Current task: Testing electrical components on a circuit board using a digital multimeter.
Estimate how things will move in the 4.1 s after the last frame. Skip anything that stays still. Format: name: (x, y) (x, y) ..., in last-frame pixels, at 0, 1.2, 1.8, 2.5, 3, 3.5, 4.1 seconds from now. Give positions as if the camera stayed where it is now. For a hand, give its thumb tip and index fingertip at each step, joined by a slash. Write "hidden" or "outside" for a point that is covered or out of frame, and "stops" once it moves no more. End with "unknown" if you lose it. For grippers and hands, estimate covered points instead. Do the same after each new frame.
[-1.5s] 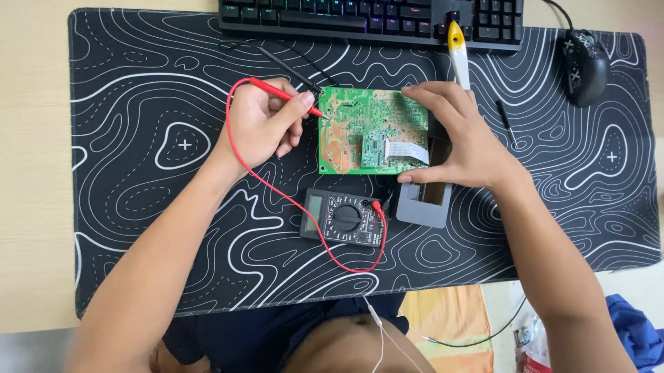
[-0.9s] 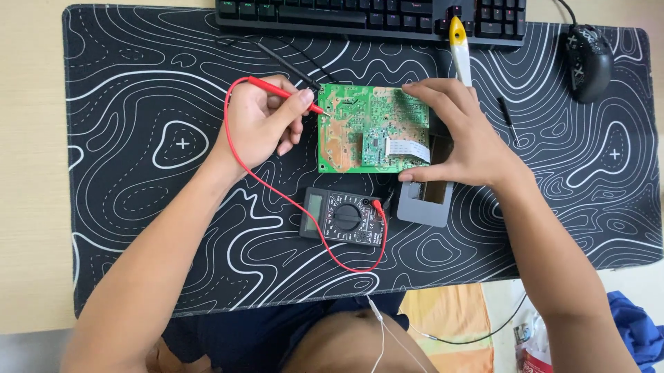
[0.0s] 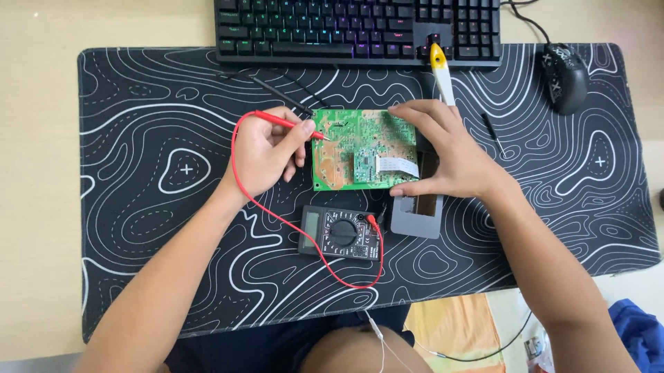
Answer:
red multimeter test probe: (288, 125) (287, 133) (286, 131) (283, 132) (279, 129) stops
left hand: (312, 124)/(310, 140) (311, 130)/(308, 142) (311, 130)/(307, 144) (310, 131)/(308, 145) (304, 128)/(302, 143) stops

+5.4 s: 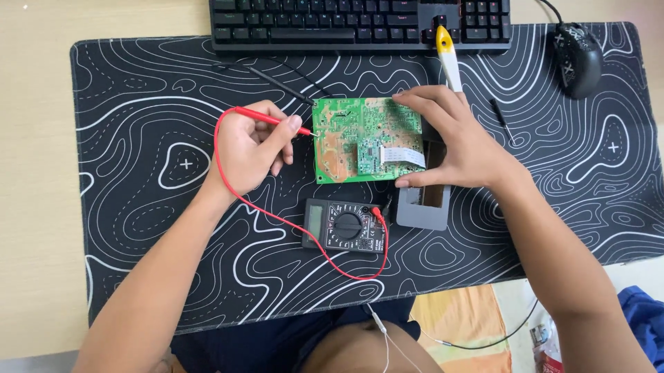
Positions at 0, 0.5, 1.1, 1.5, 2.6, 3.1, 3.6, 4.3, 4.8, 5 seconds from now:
red multimeter test probe: (272, 120) (276, 114) (277, 117) (283, 109) (273, 133) (291, 161) (287, 163) (288, 159) (290, 164) (291, 164)
left hand: (297, 121)/(297, 138) (300, 114)/(300, 135) (301, 115)/(300, 137) (303, 112)/(302, 136) (298, 143)/(304, 129) (301, 155)/(309, 145) (291, 158)/(303, 145) (288, 155)/(301, 145) (296, 159)/(301, 146) (299, 160)/(304, 147)

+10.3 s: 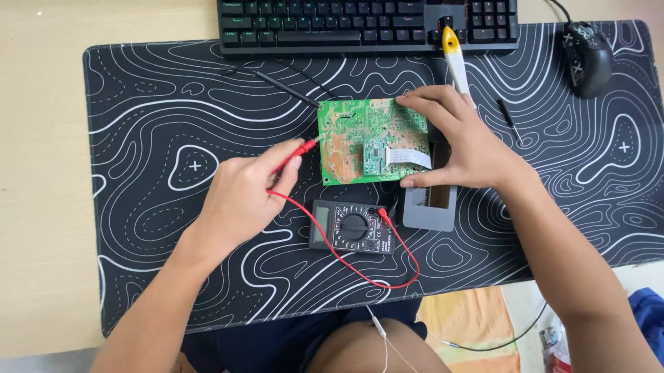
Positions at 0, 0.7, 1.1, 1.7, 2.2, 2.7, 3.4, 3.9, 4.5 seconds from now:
red multimeter test probe: (292, 157) (279, 148) (292, 146) (309, 149) (303, 163) (313, 176) (306, 166) (308, 167) (299, 159)
left hand: (292, 159)/(300, 148) (294, 151)/(296, 138) (306, 146)/(309, 141) (336, 146)/(325, 144) (323, 151)/(331, 143) (334, 165)/(343, 157) (329, 153)/(334, 146) (331, 154)/(338, 148) (320, 144)/(325, 138)

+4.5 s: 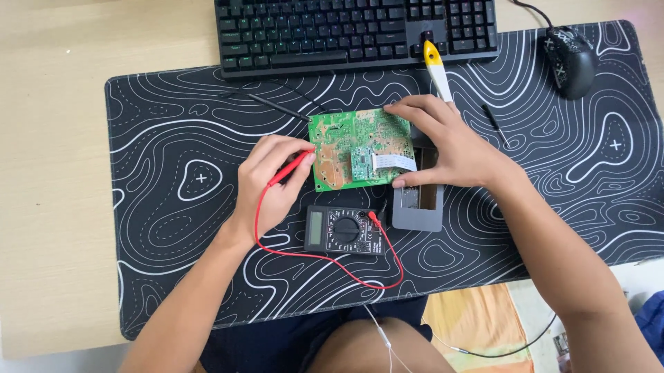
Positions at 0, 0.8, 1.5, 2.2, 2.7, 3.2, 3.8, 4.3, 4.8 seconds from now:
red multimeter test probe: (290, 167) (293, 167) (292, 172) (290, 170) (299, 180) (290, 170) (298, 180) (282, 161) (274, 150)
left hand: (310, 153)/(313, 147) (310, 152)/(312, 147) (314, 159)/(316, 152) (311, 160)/(313, 153) (321, 167)/(323, 162) (309, 156)/(310, 150) (319, 166)/(316, 165) (303, 148)/(306, 149) (300, 144)/(305, 143)

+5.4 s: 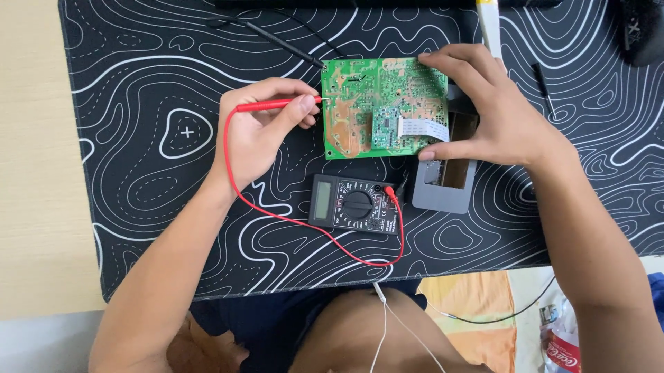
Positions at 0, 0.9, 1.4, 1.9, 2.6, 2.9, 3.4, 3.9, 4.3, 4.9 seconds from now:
red multimeter test probe: (277, 104) (288, 103) (289, 103) (291, 97) (287, 98) (285, 98) (281, 97) (279, 95) (275, 95) (274, 91)
left hand: (311, 100)/(318, 97) (320, 102)/(327, 98) (322, 102)/(327, 97) (324, 95)/(329, 87) (320, 96)/(327, 89) (318, 95)/(324, 91) (315, 95)/(322, 88) (313, 94)/(320, 87) (309, 94)/(316, 87) (308, 88)/(315, 81)

